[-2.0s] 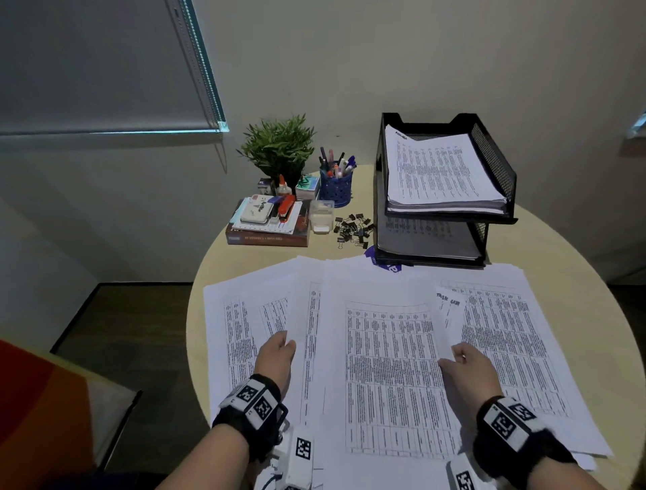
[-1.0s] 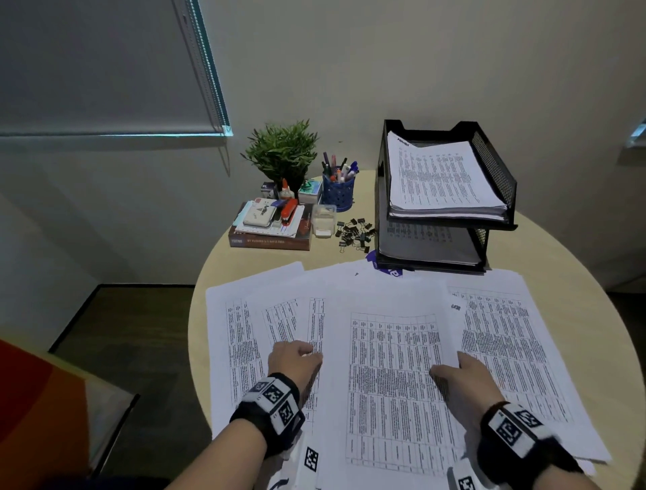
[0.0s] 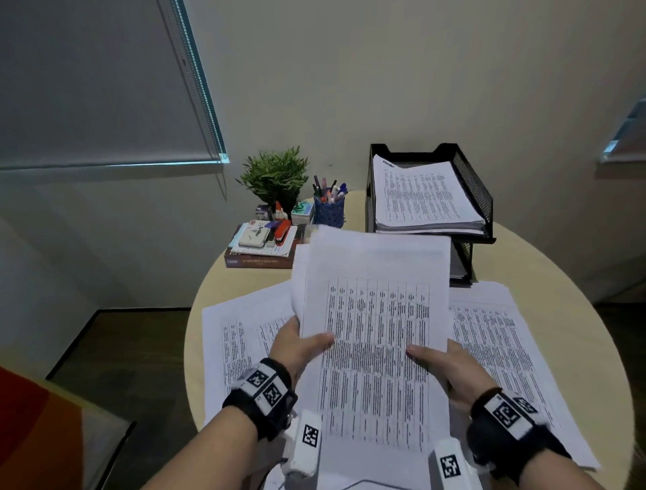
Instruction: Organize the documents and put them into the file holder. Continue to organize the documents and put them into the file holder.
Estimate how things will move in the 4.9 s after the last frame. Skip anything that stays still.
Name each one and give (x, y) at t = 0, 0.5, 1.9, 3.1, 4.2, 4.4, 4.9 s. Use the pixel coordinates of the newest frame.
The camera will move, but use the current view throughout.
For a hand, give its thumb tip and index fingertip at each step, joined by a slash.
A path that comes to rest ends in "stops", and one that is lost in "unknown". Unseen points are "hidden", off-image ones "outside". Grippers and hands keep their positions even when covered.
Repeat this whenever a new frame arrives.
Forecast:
stack of printed sheets: (373, 356) (388, 285) (391, 281) (420, 303) (418, 259) stops
left hand: (333, 338)/(326, 321) (343, 274)/(330, 252) (363, 306)/(349, 295) (369, 345)/(378, 324) (369, 269)/(363, 272) (363, 282)/(361, 278) (336, 359)/(329, 346)
right hand: (403, 346)/(405, 341) (418, 289)/(425, 268) (409, 303)/(418, 293) (458, 324)/(448, 306) (444, 267)/(458, 275) (447, 288)/(459, 285) (449, 366)/(446, 359)

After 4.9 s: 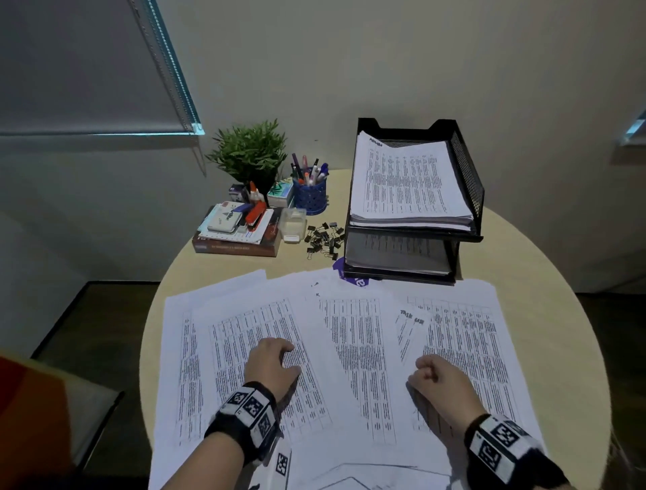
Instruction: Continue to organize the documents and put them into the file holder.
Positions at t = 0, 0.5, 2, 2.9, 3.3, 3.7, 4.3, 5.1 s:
stack of printed sheets: (278, 359) (270, 372) (341, 386) (349, 382) (348, 376) (353, 378) (364, 383) (453, 399)
left hand: (299, 360)/(293, 344) (247, 387)/(195, 365) (243, 368)/(230, 356) (319, 380)/(269, 345) (314, 379)/(275, 354) (307, 382)/(276, 355) (312, 382)/(289, 364) (367, 373)/(341, 361)
right hand: (416, 376)/(414, 368) (388, 380)/(399, 375) (404, 391)/(410, 388) (424, 375)/(448, 368) (463, 384)/(517, 375) (532, 396)/(541, 400) (631, 415)/(620, 402) (528, 421)/(509, 393)

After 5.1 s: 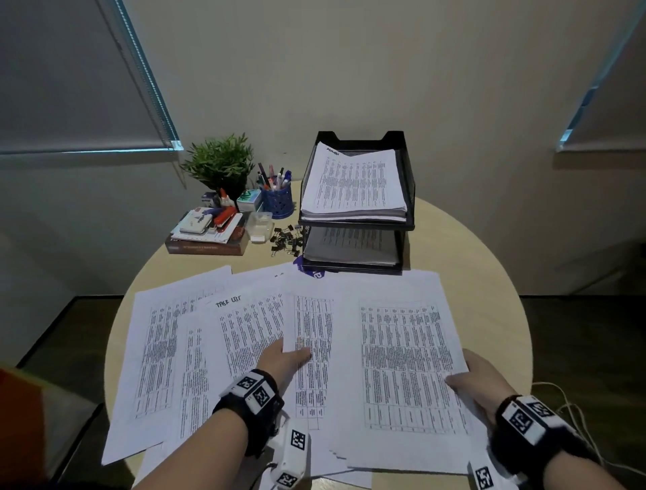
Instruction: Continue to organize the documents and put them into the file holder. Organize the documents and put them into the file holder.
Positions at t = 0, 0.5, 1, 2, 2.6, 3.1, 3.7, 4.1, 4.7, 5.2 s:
stack of printed sheets: (389, 369) (376, 362) (364, 256) (355, 265) (355, 258) (351, 289) (350, 321) (345, 278) (348, 248) (348, 246)
left hand: (309, 346)/(290, 340) (325, 369)/(317, 356) (328, 285)/(310, 265) (324, 263)/(312, 239) (317, 283)/(309, 263) (325, 324)/(315, 319) (304, 388)/(318, 381) (302, 312)/(306, 302) (308, 256)/(301, 247) (301, 282)/(291, 281)
right hand: (454, 386)/(440, 363) (416, 346)/(428, 342) (397, 281)/(401, 273) (374, 265)/(384, 248) (369, 279)/(382, 268) (379, 329)/(379, 317) (369, 348)/(394, 331) (379, 317)/(368, 300) (374, 260)/(374, 257) (370, 274)/(380, 263)

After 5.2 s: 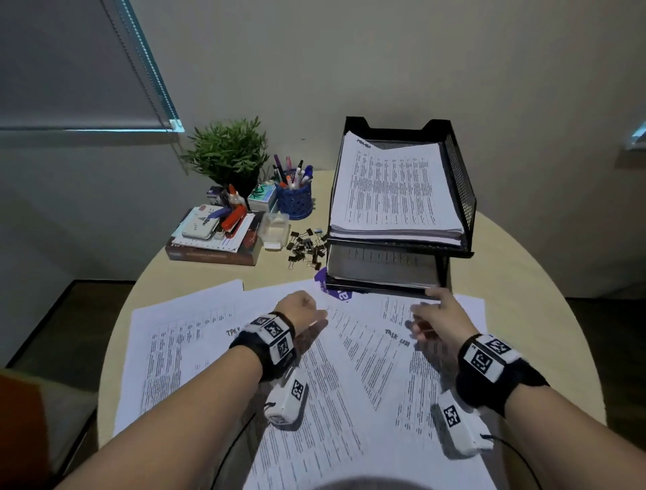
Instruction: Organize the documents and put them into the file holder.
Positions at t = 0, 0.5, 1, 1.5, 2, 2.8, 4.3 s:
stack of task list sheets: (318, 399) (308, 391) (317, 400) (322, 409) (336, 401) (279, 385) (346, 396)
left hand: (327, 310)/(315, 310) (236, 386)/(201, 371) (225, 399)/(224, 406) (235, 393)/(224, 403) (251, 397)/(245, 387) (176, 375)/(180, 370) (272, 411)/(258, 369)
right hand: (412, 307)/(423, 291) (361, 401)/(368, 386) (352, 406)/(363, 415) (353, 425)/(365, 437) (384, 403)/(406, 385) (458, 378)/(452, 391) (359, 398)/(382, 383)

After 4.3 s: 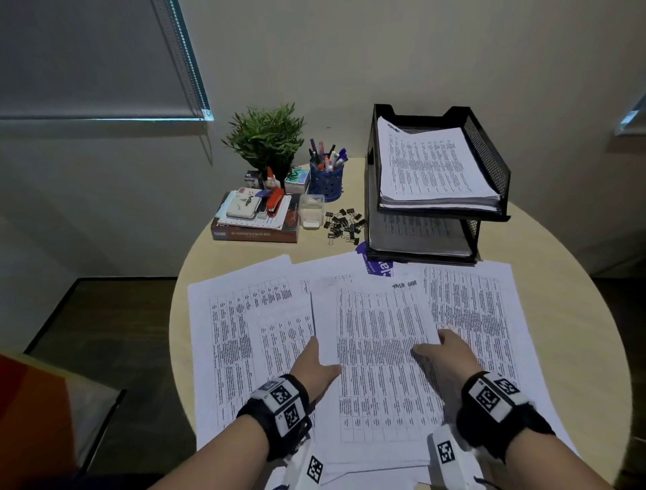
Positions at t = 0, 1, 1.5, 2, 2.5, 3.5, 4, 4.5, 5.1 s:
stack of task list sheets: (382, 364) (384, 384) (390, 389) (398, 355) (401, 305) (413, 291) (457, 217) (448, 144) (435, 159)
left hand: (341, 362)/(318, 331) (305, 338)/(283, 324) (346, 371)/(346, 374) (357, 329)/(352, 320) (366, 296)/(357, 276) (387, 322)/(364, 307) (392, 287)/(396, 285) (396, 179)/(391, 176) (404, 185)/(380, 190)
right hand: (416, 348)/(431, 337) (437, 365)/(446, 341) (428, 365)/(431, 361) (432, 338)/(429, 316) (437, 305)/(443, 271) (440, 329)/(436, 319) (489, 242)/(485, 234) (486, 171)/(480, 165) (473, 188)/(490, 177)

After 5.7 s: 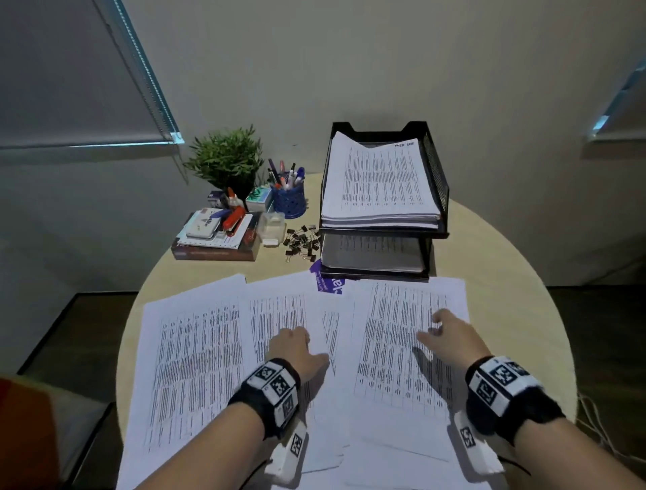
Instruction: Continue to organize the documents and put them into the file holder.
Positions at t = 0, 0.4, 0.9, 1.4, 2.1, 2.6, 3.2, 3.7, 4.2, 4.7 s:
stack of printed sheets: (402, 349) (402, 349) (404, 357) (429, 385) (437, 395) (438, 387) (400, 370) (406, 359) (399, 361) (408, 362)
loose printed sheets: (192, 374) (192, 374) (192, 374) (192, 374) (192, 374) (192, 374) (192, 374) (187, 370) (224, 372) (271, 370)
left hand: (327, 352)/(306, 338) (342, 385)/(300, 341) (342, 392)/(317, 342) (358, 390)/(331, 350) (373, 402)/(362, 357) (382, 391)/(383, 351) (320, 353)/(306, 334) (258, 373)/(225, 355) (268, 370)/(272, 371) (241, 357)/(223, 346)
right hand: (416, 330)/(431, 319) (422, 373)/(466, 348) (462, 371)/(474, 364) (499, 401)/(500, 408) (498, 401)/(528, 408) (487, 386)/(490, 385) (454, 382)/(447, 359) (456, 379)/(448, 356) (446, 380)/(436, 357) (446, 380)/(437, 364)

